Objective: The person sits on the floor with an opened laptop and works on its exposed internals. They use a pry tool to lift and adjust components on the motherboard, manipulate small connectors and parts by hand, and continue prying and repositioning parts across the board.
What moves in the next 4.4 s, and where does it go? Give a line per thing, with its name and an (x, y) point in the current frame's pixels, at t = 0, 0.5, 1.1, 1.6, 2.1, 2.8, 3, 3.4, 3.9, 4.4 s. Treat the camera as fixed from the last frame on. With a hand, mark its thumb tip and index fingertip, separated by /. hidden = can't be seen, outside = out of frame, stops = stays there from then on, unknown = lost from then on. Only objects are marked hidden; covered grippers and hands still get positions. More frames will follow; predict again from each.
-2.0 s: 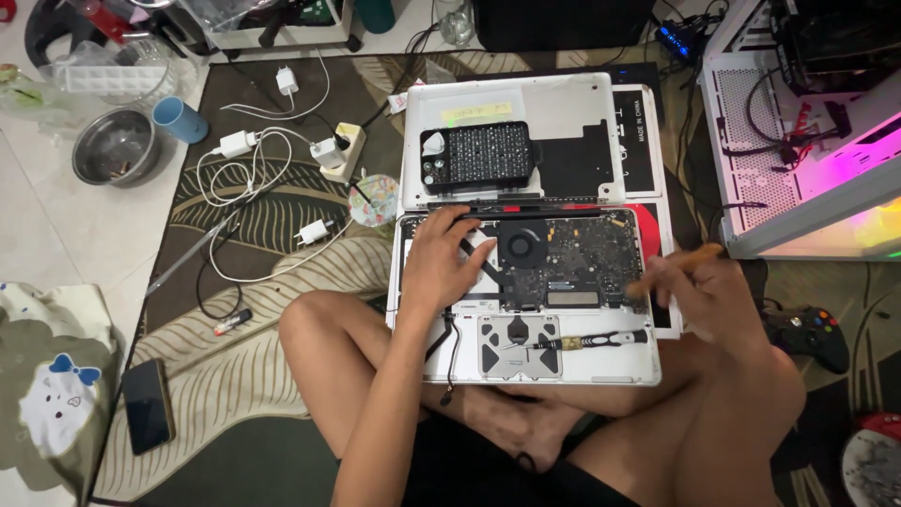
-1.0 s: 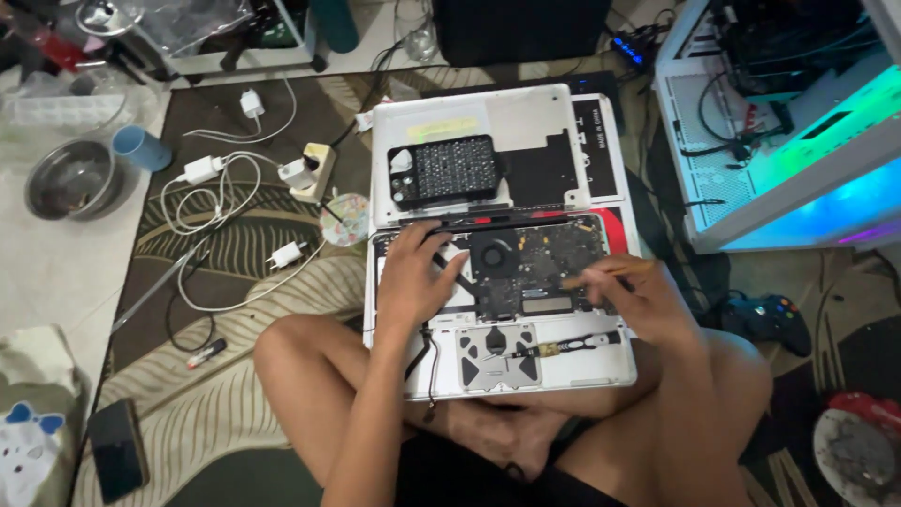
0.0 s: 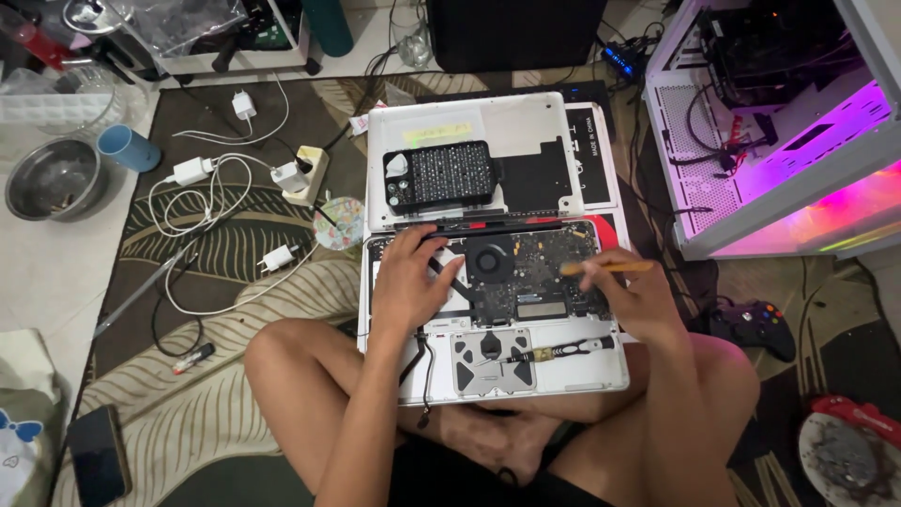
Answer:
small brush with orange wooden handle: (608, 268) (612, 256) (569, 249) (552, 259) (577, 262) (600, 268) (607, 277) (597, 278) (553, 285) (543, 292)
right hand: (584, 269)/(578, 276) (590, 248)/(583, 257) (554, 249)/(547, 244) (538, 263)/(527, 257) (559, 256)/(548, 273) (585, 257)/(590, 302) (588, 266)/(598, 310) (577, 275)/(577, 302) (537, 287)/(530, 298) (525, 295)/(519, 303)

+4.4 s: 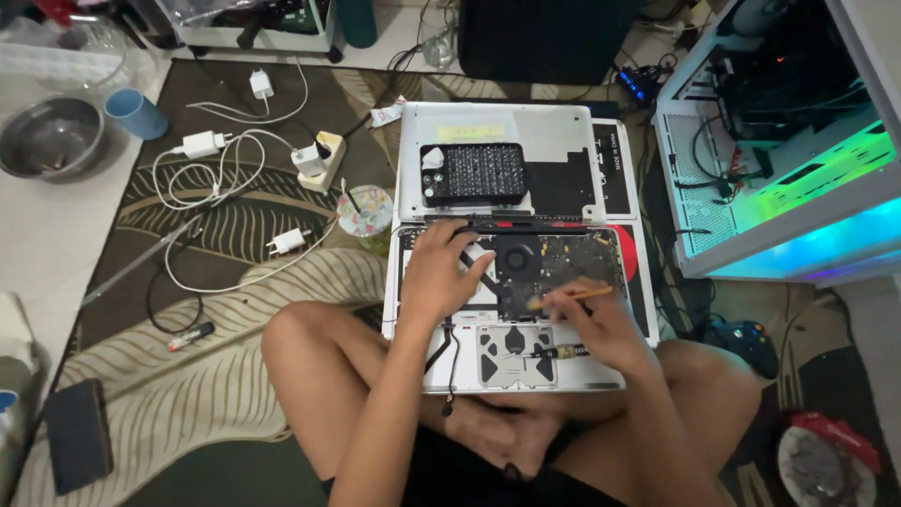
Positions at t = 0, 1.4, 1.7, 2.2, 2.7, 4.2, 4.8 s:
small brush with orange wooden handle: (570, 297) (544, 268) (542, 244) (539, 243) (529, 237) (606, 247) (645, 259)
right hand: (553, 298)/(544, 306) (525, 272)/(519, 279) (526, 250)/(525, 264) (523, 244)/(521, 265) (517, 241)/(510, 251) (590, 244)/(581, 262) (636, 250)/(620, 261)

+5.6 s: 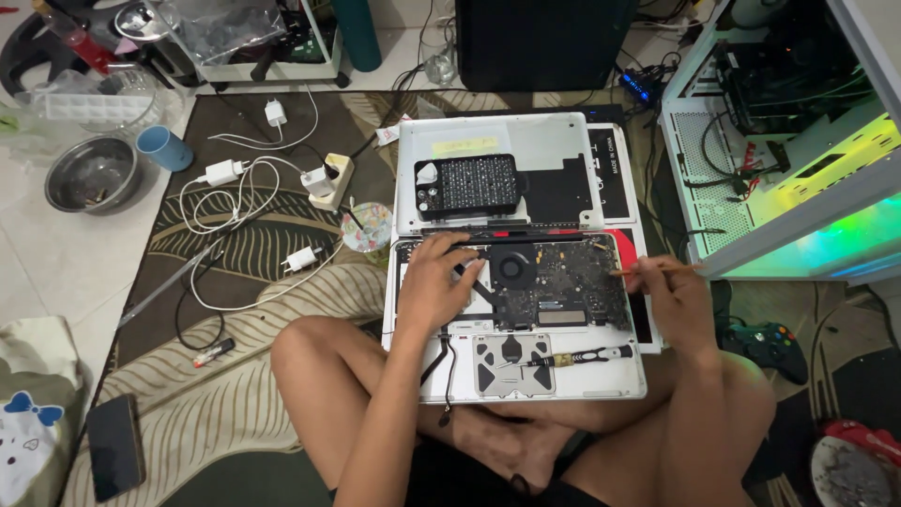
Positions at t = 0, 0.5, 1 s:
small brush with orange wooden handle: (655, 270) (665, 287) (666, 302)
right hand: (644, 259)/(631, 281) (649, 277)/(636, 295) (655, 294)/(640, 309)

